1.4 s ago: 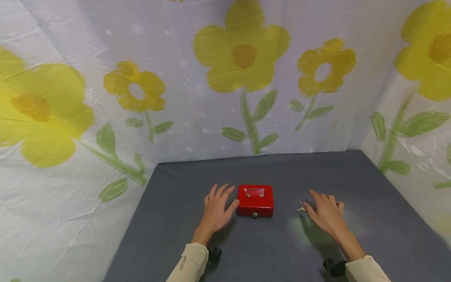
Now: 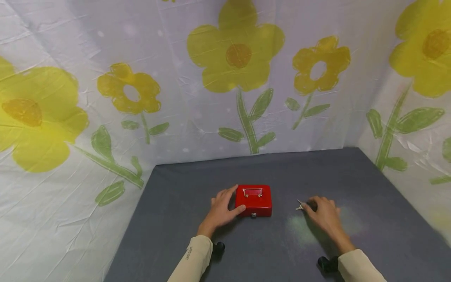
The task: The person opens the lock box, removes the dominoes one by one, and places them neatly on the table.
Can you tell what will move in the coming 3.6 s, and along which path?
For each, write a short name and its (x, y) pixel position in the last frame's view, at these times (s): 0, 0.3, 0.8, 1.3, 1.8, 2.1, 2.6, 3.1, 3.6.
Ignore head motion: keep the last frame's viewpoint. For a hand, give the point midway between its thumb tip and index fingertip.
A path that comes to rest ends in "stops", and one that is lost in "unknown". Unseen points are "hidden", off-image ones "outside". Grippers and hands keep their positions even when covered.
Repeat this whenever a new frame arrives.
small silver keys on a ring: (300, 205) (300, 205) (300, 205) (301, 205) (301, 204) (301, 204) (301, 204) (283, 203) (265, 216)
right hand: (300, 203) (300, 204) (299, 205) (298, 204) (300, 204) (300, 205) (298, 203) (279, 207) (263, 220)

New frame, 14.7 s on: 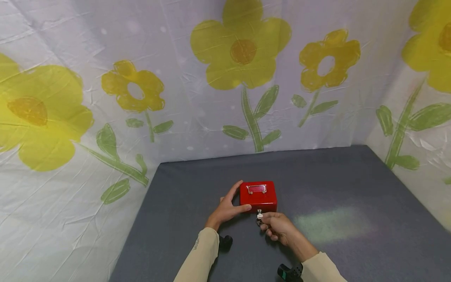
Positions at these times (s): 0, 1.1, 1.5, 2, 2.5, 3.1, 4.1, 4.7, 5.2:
right hand: (256, 219) (272, 201) (270, 190) (262, 195) stops

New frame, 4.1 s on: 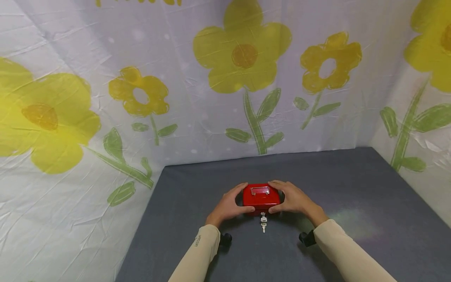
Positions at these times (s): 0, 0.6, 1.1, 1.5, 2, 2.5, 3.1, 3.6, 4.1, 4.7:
left hand: (247, 194) (247, 194) (246, 194) (246, 195) (246, 195) (246, 195) (245, 191) (245, 189) (244, 185) (243, 178)
right hand: (264, 196) (265, 198) (265, 198) (265, 197) (265, 196) (265, 195) (265, 192) (265, 190) (266, 185) (267, 181)

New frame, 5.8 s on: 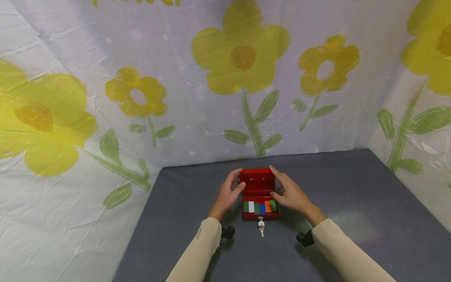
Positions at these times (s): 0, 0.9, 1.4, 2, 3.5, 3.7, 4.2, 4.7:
left hand: (239, 175) (236, 180) (240, 200) (243, 202) stops
right hand: (266, 180) (267, 180) (271, 184) (265, 194) (246, 201) (244, 202) (242, 205) (241, 206)

